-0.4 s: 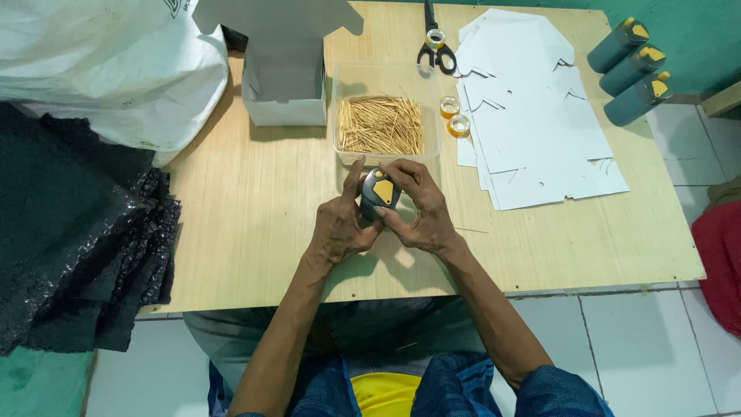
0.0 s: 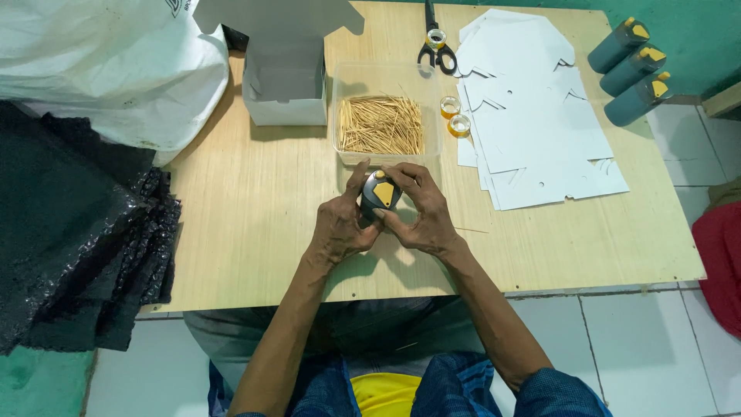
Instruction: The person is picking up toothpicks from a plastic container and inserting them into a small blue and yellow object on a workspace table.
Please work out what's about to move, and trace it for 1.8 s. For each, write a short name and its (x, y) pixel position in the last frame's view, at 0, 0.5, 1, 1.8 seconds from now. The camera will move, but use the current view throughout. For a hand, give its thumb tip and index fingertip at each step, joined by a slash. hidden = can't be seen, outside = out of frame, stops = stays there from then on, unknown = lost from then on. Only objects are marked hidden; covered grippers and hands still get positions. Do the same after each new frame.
left hand: (383, 220)/(365, 165) (388, 217)/(380, 166) (381, 223)/(375, 169) (388, 227)/(372, 169)

